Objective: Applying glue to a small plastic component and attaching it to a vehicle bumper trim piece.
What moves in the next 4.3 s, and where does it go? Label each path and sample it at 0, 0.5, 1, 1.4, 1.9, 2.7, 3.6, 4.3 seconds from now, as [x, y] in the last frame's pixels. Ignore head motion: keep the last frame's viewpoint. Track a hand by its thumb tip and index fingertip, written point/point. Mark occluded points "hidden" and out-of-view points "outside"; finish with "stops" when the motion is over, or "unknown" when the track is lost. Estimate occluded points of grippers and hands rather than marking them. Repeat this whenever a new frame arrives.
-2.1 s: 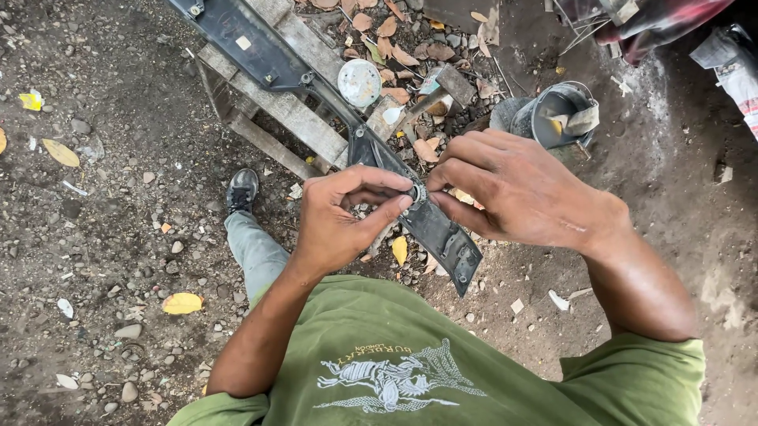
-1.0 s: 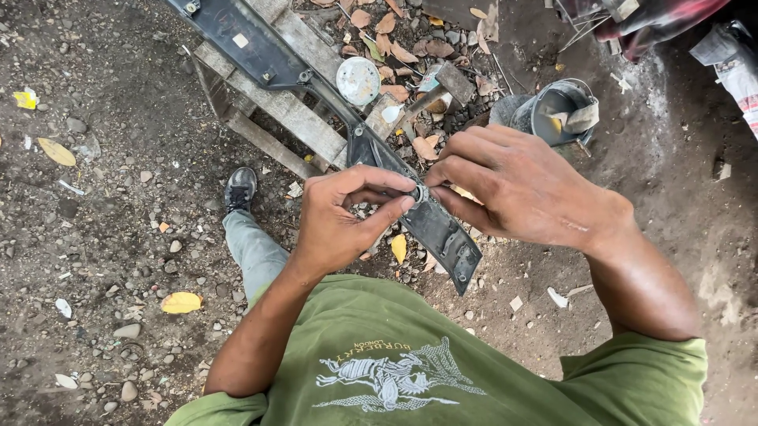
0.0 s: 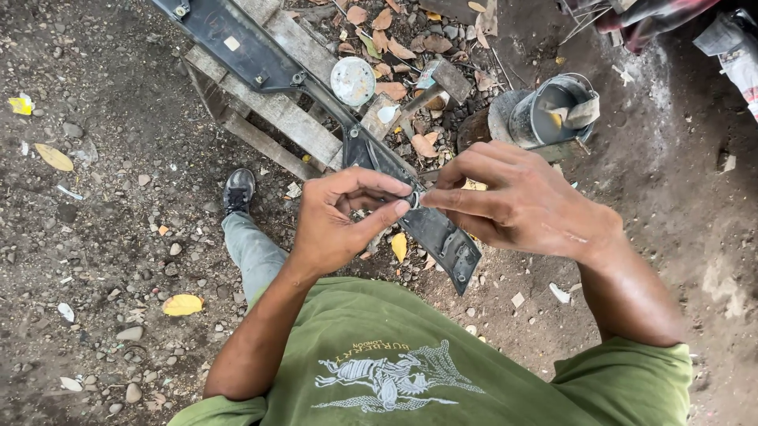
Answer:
small round plastic component: [413, 199] [414, 202] [412, 199] [411, 201] [412, 201] [322, 168] [409, 202] [426, 213]
white glue bottle with nozzle: [386, 114] [386, 114] [386, 114] [386, 114] [386, 114] [394, 132] [503, 153] [506, 155]
left hand: [400, 207]/[400, 186] [401, 209]/[401, 189] [398, 207]/[398, 188] [396, 208]/[396, 188] [395, 208]/[395, 189] [309, 176]/[303, 160] [392, 207]/[390, 186] [409, 217]/[410, 196]
right hand: [453, 220]/[421, 198] [450, 218]/[421, 196] [453, 229]/[419, 200] [451, 221]/[417, 194] [450, 203]/[434, 173] [386, 141]/[400, 131] [512, 169]/[507, 141] [521, 161]/[499, 139]

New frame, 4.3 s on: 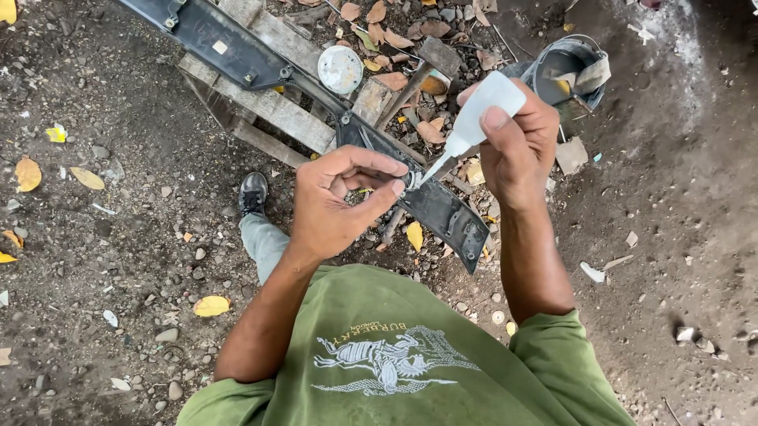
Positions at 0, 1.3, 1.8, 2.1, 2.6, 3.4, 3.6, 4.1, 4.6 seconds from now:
small round plastic component: [412, 180] [413, 183] [411, 184] [406, 187] [367, 166] [326, 127] [325, 126] [306, 125] [295, 122]
white glue bottle with nozzle: [483, 112] [486, 112] [488, 107] [484, 117] [448, 104] [410, 122] [406, 119] hidden hidden
left hand: [397, 186]/[394, 165] [400, 190]/[397, 169] [398, 193]/[396, 172] [391, 194]/[391, 177] [356, 176]/[354, 158] [316, 136]/[304, 122] [316, 138]/[305, 123] [300, 136]/[288, 121] [288, 134]/[277, 122]
right hand: [497, 115]/[475, 98] [496, 115]/[474, 99] [498, 110]/[476, 95] [503, 109]/[478, 100] [443, 112]/[451, 90] [402, 125]/[414, 112] [405, 130]/[418, 105] [373, 93]/[374, 83] [361, 95]/[361, 92]

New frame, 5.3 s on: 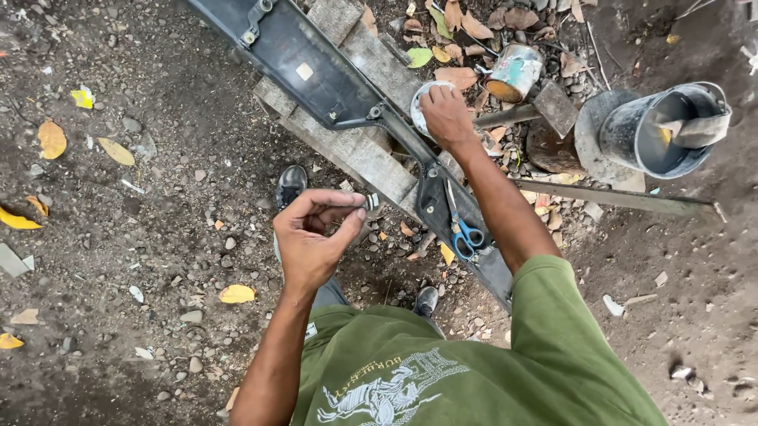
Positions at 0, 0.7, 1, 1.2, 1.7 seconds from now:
small round plastic component: [371, 202] [475, 318] [496, 360] [504, 371] [506, 382]
left hand: [359, 214]/[349, 198] [453, 318]/[461, 310] [473, 355]/[486, 354] [481, 367]/[491, 366] [485, 375]/[499, 376]
right hand: [424, 106]/[429, 104] [492, 328]/[497, 309] [518, 376]/[522, 356] [524, 389]/[530, 369] [528, 399]/[532, 382]

